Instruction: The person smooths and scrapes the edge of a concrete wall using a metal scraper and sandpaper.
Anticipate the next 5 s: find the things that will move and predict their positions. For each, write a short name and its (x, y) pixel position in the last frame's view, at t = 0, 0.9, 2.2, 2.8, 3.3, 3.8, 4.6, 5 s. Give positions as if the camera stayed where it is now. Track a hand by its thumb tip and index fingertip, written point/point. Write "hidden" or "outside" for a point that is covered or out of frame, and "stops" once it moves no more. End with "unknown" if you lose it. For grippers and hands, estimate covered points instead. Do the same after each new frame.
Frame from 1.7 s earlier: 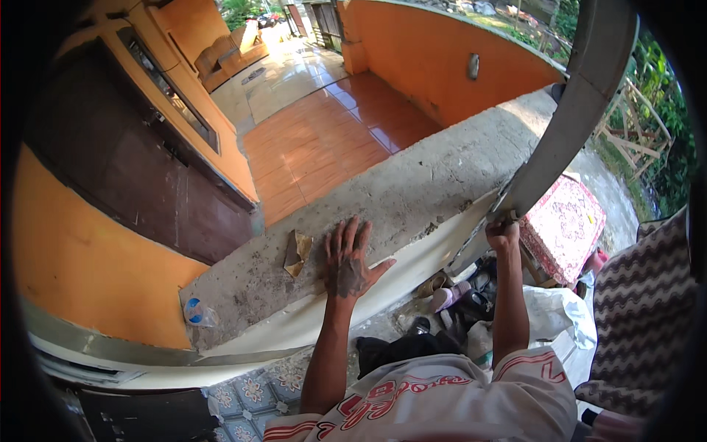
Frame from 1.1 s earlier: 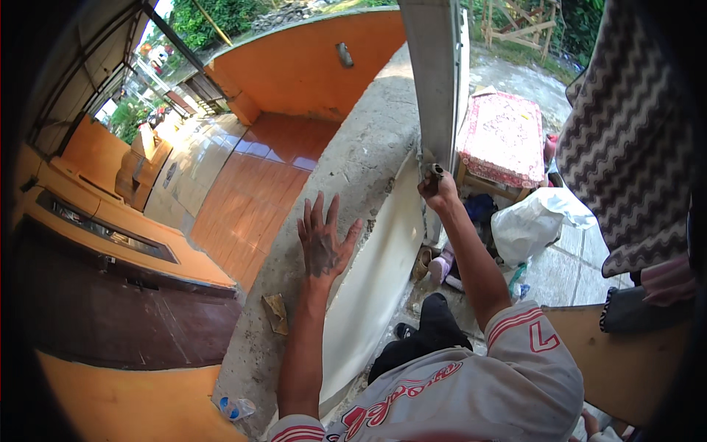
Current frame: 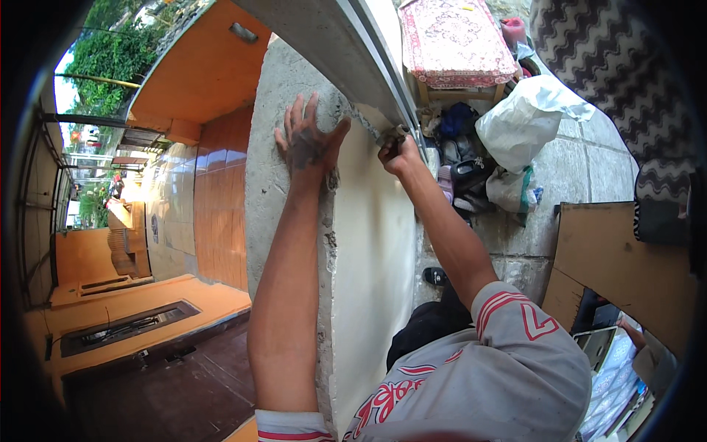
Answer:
metal scraper: (394, 136) (412, 159) (400, 171) (395, 163) (400, 166) (413, 173) (416, 185) (408, 179)
right hand: (393, 129)/(394, 127) (413, 158)/(410, 156) (404, 170)/(394, 160) (396, 165)/(391, 163) (401, 168)/(397, 167) (406, 166)/(403, 167) (413, 179)/(409, 182) (408, 169)/(400, 172)

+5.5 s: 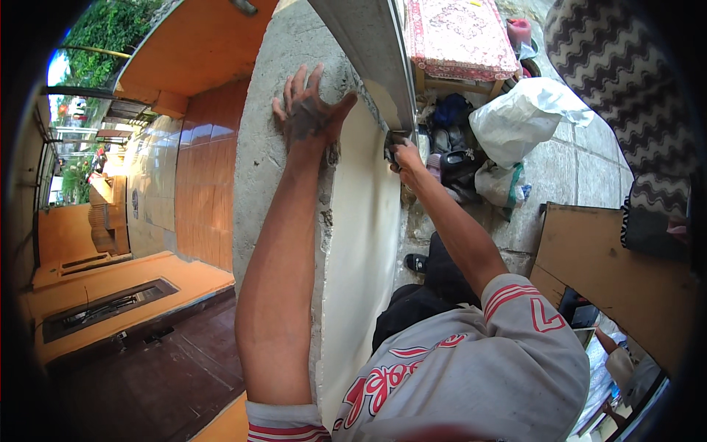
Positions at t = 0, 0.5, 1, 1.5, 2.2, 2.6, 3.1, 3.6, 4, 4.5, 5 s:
metal scraper: (393, 147) (394, 150) (403, 145) (398, 132) (394, 130) (397, 132) (403, 149) (405, 139) (397, 122) (387, 112) (387, 106)
right hand: (389, 145)/(389, 137) (386, 151)/(390, 144) (406, 137)/(402, 136) (401, 130)/(399, 128) (398, 131)/(397, 132) (405, 134)/(402, 138) (410, 146)/(394, 146) (410, 133)/(398, 135) (400, 116)/(394, 116) (401, 111)/(391, 111) (400, 104)/(391, 103)

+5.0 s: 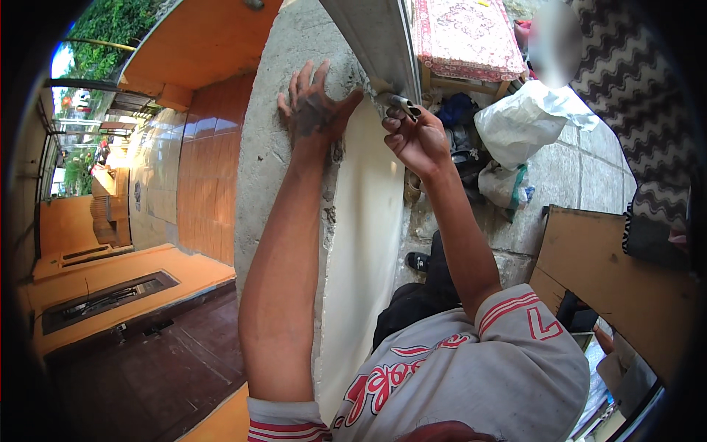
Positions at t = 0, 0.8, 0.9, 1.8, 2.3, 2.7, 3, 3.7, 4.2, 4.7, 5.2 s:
metal scraper: (397, 104) (408, 141) (404, 133) (400, 110) (416, 159) (427, 161) (430, 131) (415, 116) (410, 122) (412, 112) (395, 51)
right hand: (410, 102)/(401, 101) (408, 135)/(405, 134) (406, 127)/(403, 124) (411, 115)/(407, 116) (420, 163)/(408, 158) (431, 171)/(416, 160) (447, 139)/(428, 134) (446, 129)/(417, 119) (434, 127)/(404, 118) (430, 115)/(397, 107) (446, 72)/(392, 46)

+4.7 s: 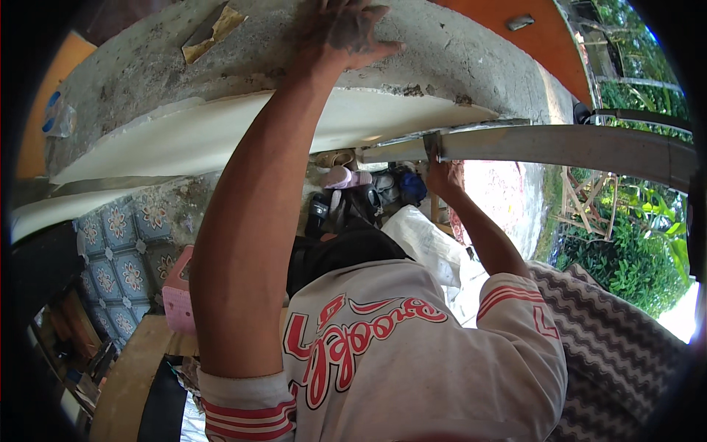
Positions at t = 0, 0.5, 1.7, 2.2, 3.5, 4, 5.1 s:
metal scraper: (434, 150) (515, 145) (430, 146) (483, 141) (473, 145) (448, 146) (468, 145)
left hand: (393, 45)/(379, 4) (390, 45)/(374, 3) (388, 30)/outside (371, 29)/(360, 1) stops
right hand: (433, 166)/(439, 137) (502, 182)/(518, 143) (422, 165)/(432, 139) (480, 170)/(488, 137) (464, 179)/(476, 143) (444, 174)/(451, 141) (465, 172)/(472, 140)

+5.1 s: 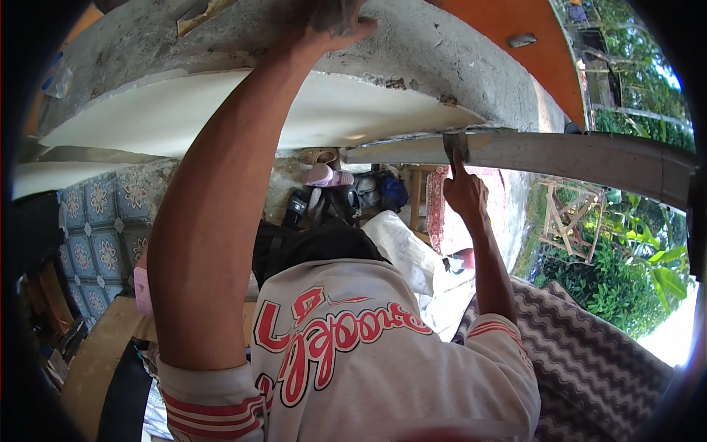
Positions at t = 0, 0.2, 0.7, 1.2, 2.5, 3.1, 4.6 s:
metal scraper: (455, 152) (491, 149) (458, 164) (451, 169) (401, 188) (409, 163) (408, 161)
left hand: (371, 21)/outside (369, 23)/outside (371, 23)/outside (367, 22)/outside (359, 18)/outside (360, 19)/outside (354, 34)/(356, 1)
right hand: (449, 180)/(460, 148) (483, 183)/(495, 147) (454, 193)/(462, 164) (440, 185)/(449, 167) (411, 192)/(398, 191) (410, 157)/(409, 153) (402, 152)/(399, 151)

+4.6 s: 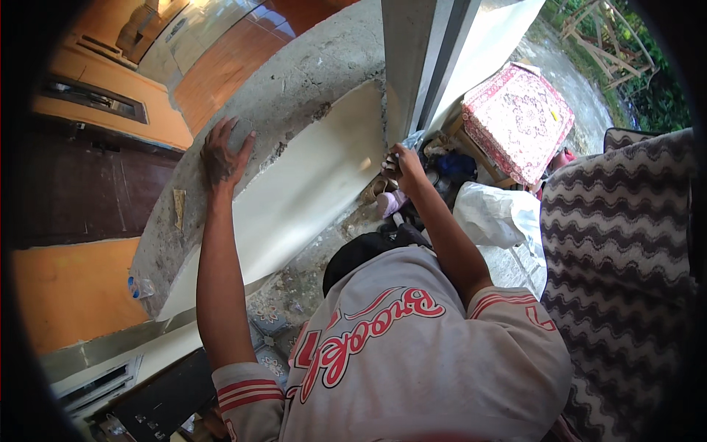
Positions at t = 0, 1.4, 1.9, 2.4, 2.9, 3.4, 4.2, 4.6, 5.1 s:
metal scraper: (402, 149) (413, 140) (411, 159) (406, 161) (396, 156) (398, 150) (405, 150) (404, 148) (418, 145)
left hand: (253, 135)/(235, 117) (272, 149)/(244, 114) stops
right hand: (390, 148)/(389, 148) (393, 146)/(417, 136) (402, 164)/(401, 159) (406, 154)/(396, 150) (396, 147)/(393, 145) (391, 150)/(390, 146) (392, 152)/(393, 146) (389, 151)/(395, 139) (401, 149)/(405, 141)

